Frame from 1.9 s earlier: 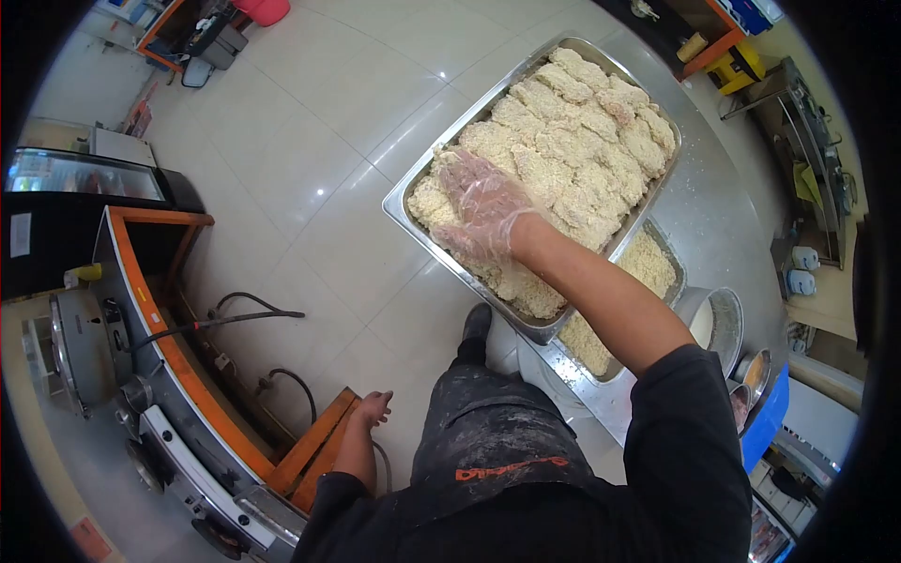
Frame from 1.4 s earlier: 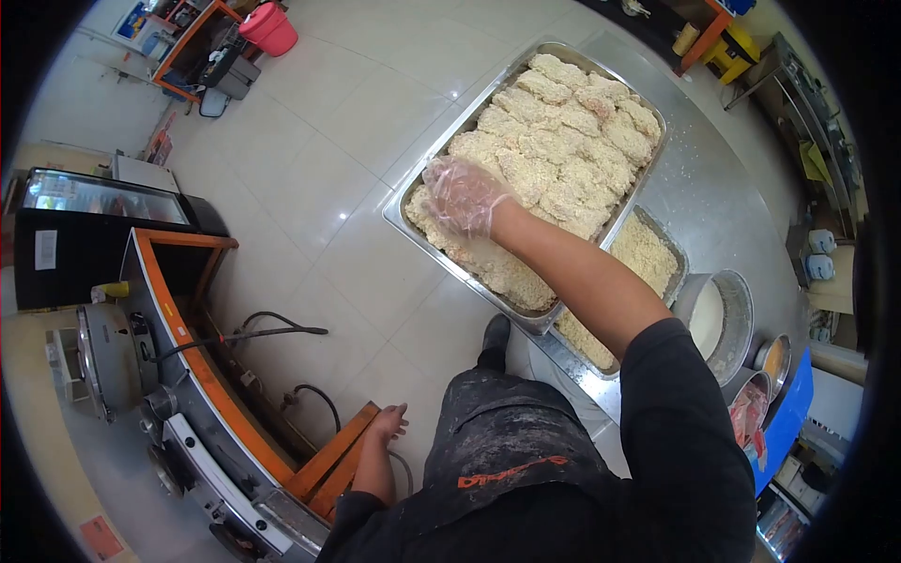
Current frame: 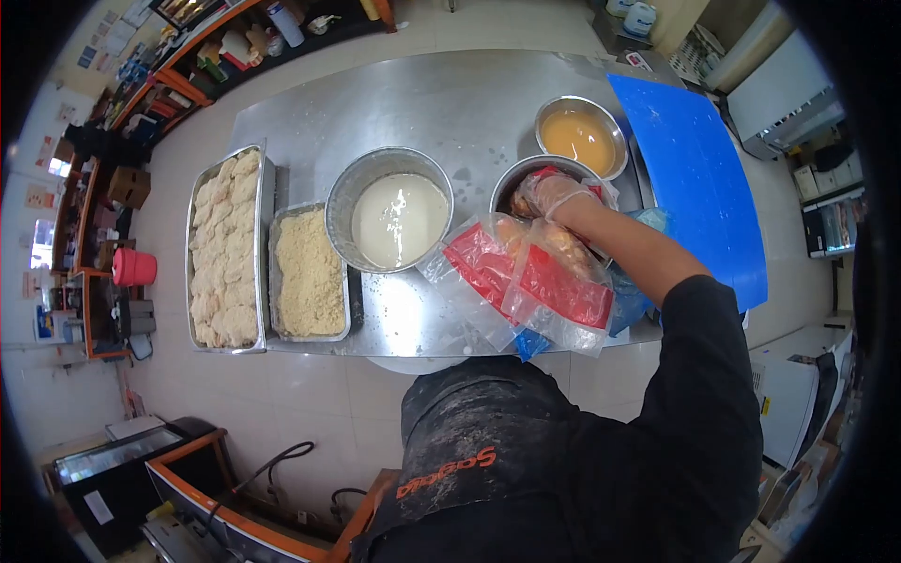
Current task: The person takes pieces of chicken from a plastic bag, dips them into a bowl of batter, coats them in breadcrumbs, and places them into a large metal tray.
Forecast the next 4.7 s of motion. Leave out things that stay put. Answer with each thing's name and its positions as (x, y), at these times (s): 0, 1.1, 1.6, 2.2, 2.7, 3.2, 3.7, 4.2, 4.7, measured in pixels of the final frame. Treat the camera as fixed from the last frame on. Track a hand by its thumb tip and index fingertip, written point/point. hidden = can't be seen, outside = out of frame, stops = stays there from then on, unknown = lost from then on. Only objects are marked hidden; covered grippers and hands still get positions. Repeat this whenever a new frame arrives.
raw chicken piece: hidden (564, 188) (562, 213) (571, 200) (579, 188) (569, 231) (542, 296) (544, 279) (551, 272)
red and clear plastic bag of chicken: (552, 194) (566, 208) (556, 206) (558, 209) (567, 204) stops
left hand: (400, 455)/(404, 459) (403, 454)/(408, 459) (393, 439)/(397, 444) (406, 445)/(409, 448) (407, 443)/(410, 445) (399, 430)/(400, 431) (404, 450)/(404, 445) (400, 435)/(400, 437) (409, 452)/(408, 442)
right hand: (538, 205)/(537, 197) (578, 185)/(576, 173) (560, 223)/(554, 212) (557, 220)/(551, 215) (570, 196)/(565, 179) (580, 192)/(563, 184) (555, 291)/(531, 272) (557, 260)/(549, 241) (549, 244)/(544, 223)

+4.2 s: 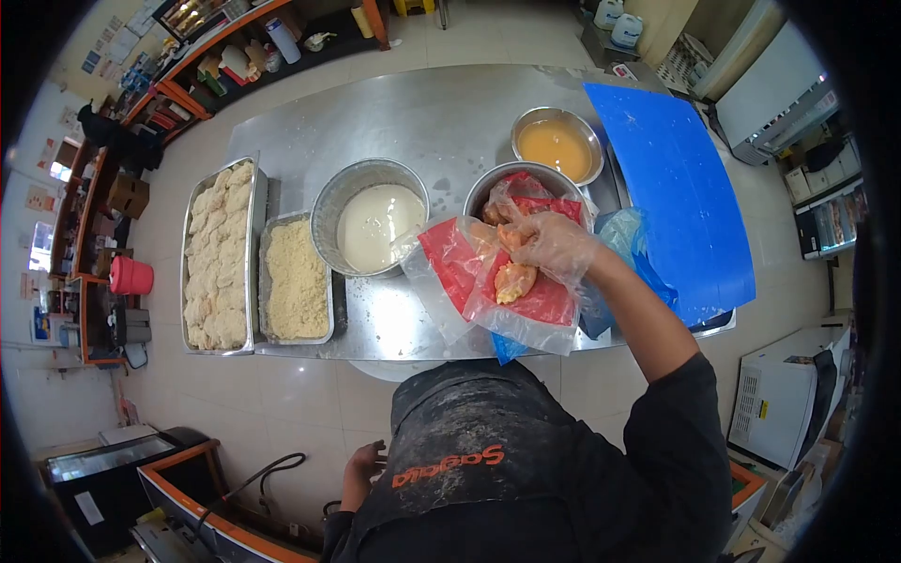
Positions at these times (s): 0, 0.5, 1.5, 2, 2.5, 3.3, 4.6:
raw chicken piece: (514, 277) (518, 269) (509, 280) (501, 273) (503, 263) (514, 254) (476, 245)
left hand: (384, 440)/(385, 443) (392, 456)/(392, 447) (377, 446)/(382, 449) (388, 457)/(390, 454) (390, 448)/(391, 446) (392, 462)/(392, 452) (395, 456)/(393, 444)
right hand: (525, 258)/(518, 241) (514, 242)/(511, 222) (531, 272)/(526, 260) (515, 280)/(506, 255) (513, 258)/(489, 242) (505, 235)/(504, 221) (485, 286)/(469, 258)

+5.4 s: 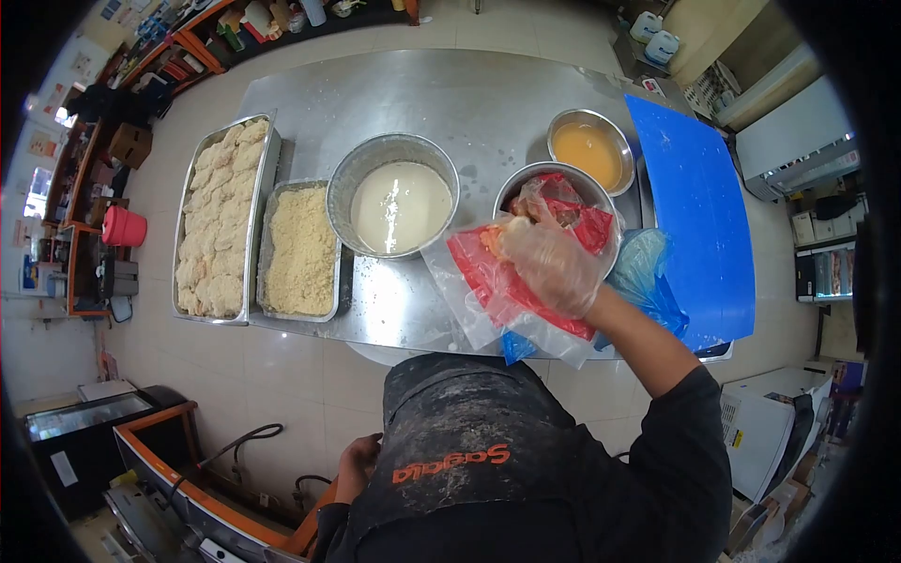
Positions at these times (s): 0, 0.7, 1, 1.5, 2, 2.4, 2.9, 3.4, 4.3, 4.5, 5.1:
raw chicken piece: (504, 241) (520, 247) (526, 250) (538, 258) (538, 258) (538, 258) hidden hidden hidden hidden hidden
chicken fillet: hidden hidden hidden hidden hidden (530, 170) (375, 189) (375, 200) (325, 175) (309, 175) (204, 224)
left hand: (387, 445)/(385, 436) (386, 452)/(383, 449) (382, 450)/(384, 442) (382, 430)/(385, 442) (386, 442)/(393, 452) (370, 423)/(379, 435) (347, 431)/(356, 443) (301, 403)/(309, 421) (284, 404)/(290, 420) stops
right hand: (522, 253)/(513, 240) (550, 253)/(551, 238) (551, 273)/(561, 259) (511, 245)/(501, 238) (533, 243)/(543, 226) (554, 171)/(581, 166) (402, 180)/(414, 174) (393, 181)/(412, 184) (353, 162)/(375, 163) (341, 151)/(371, 154) (237, 195)/(262, 199)

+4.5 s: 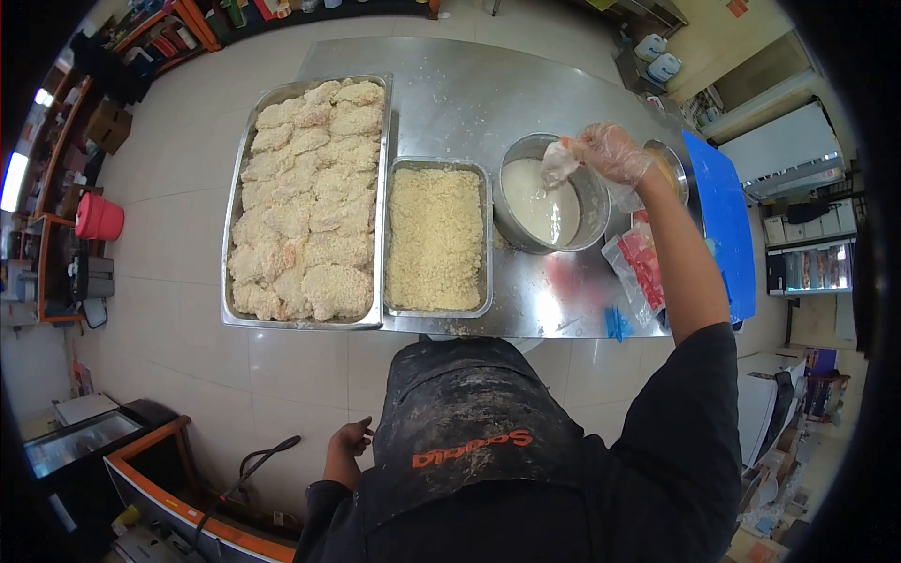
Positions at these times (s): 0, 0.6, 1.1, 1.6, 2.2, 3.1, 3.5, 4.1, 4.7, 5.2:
chicken fillet: (559, 163) (493, 186) (410, 228) (410, 228) (410, 228) hidden hidden hidden hidden hidden
left hand: (368, 417)/(373, 434) (367, 420)/(373, 435) (390, 381)/(379, 382) (520, 348)/(517, 328) (376, 392)/(365, 404) (387, 440)/(378, 451) (382, 443)/(374, 456) (387, 457)/(387, 459) (382, 437)/(382, 457) (392, 448)/(394, 456)
right hand: (568, 146)/(581, 156) (522, 162)/(532, 176) (471, 178)/(470, 162) (514, 209)/(480, 188) (431, 267)/(447, 237) (441, 222)/(438, 201) (403, 223)/(403, 207) (405, 216)/(407, 182) (436, 255)/(446, 230) (417, 266)/(424, 220)

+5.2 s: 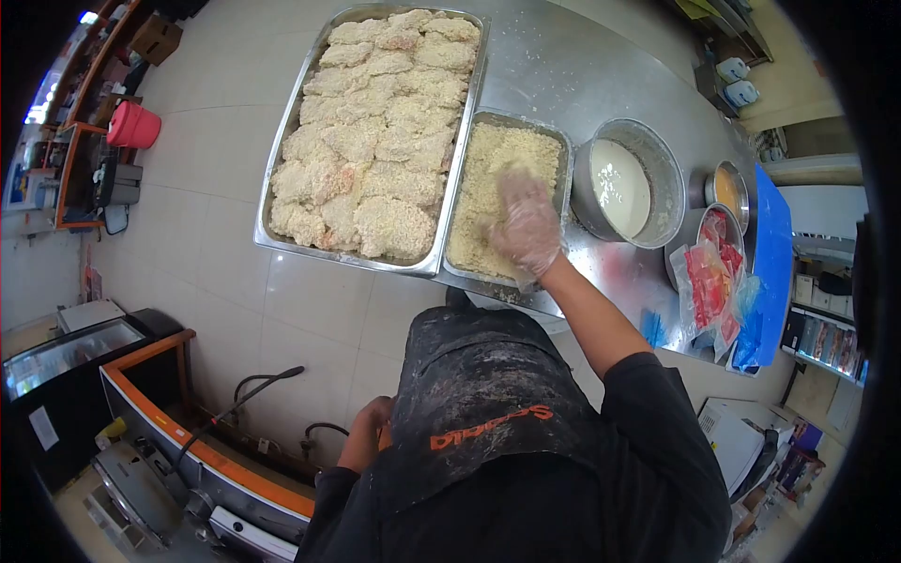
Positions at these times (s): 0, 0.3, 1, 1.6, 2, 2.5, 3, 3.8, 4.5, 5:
chicken fillet: hidden hidden (509, 166) (512, 187) (512, 187) (512, 187) hidden hidden (511, 208) (496, 221)
left hand: (402, 401)/(401, 410) (398, 398)/(396, 411) (407, 411)/(405, 415) (401, 403)/(395, 409) (395, 383)/(394, 399) (402, 400)/(400, 408) (399, 412)/(398, 409) (404, 401)/(405, 406) stops
right hand: (487, 221)/(504, 174) (501, 180)/(514, 156) (521, 163)/(516, 134) (493, 244)/(524, 214) (502, 200)/(530, 161) (504, 224)/(521, 203) (481, 231)/(505, 187) (482, 220)/(492, 180) (526, 173)/(512, 148) (516, 200)/(519, 185)

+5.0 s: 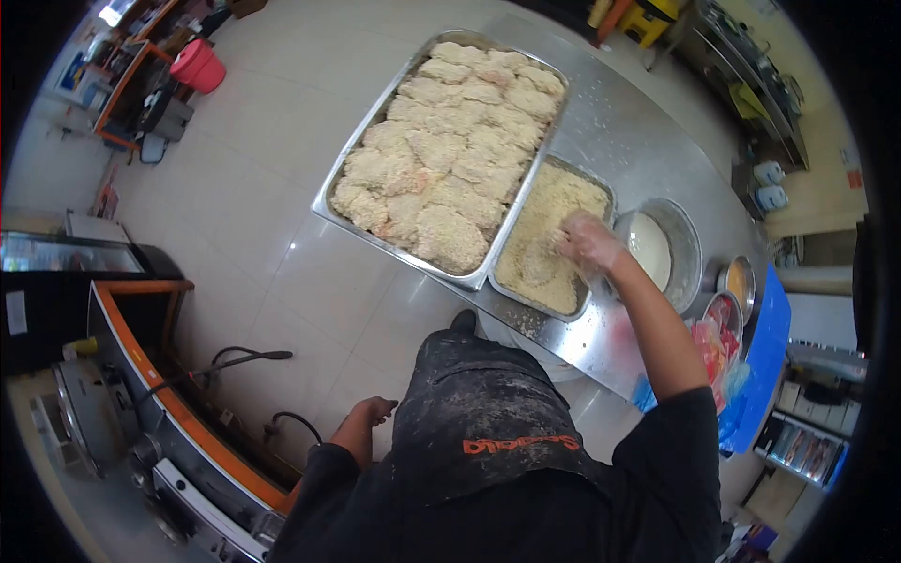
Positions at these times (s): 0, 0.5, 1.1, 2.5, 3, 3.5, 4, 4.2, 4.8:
chicken fillet: (543, 258) (428, 141) (408, 127) hidden hidden hidden hidden hidden hidden
raw chicken piece: hidden hidden hidden hidden hidden hidden (754, 348) (757, 345) (732, 373)
red and clear plastic bag of chicken: (724, 318) hidden hidden (736, 337) (716, 315) (717, 315) (744, 360) (747, 363) (752, 366)
left hand: (399, 405)/(391, 418) (403, 413)/(405, 423) (398, 432)/(395, 443) (457, 427)/(449, 426) (474, 439)/(466, 435) (493, 459)/(488, 451) (482, 452)/(477, 445) (474, 439)/(468, 434) (488, 468)/(484, 455)
right hand: (561, 245)/(566, 233) (466, 131)/(482, 142) (408, 141)/(411, 123) (736, 373)/(733, 373) (711, 322)/(709, 314) (713, 322)/(709, 313) (753, 345)/(753, 345) (762, 333)/(758, 332) (715, 403)/(722, 383)

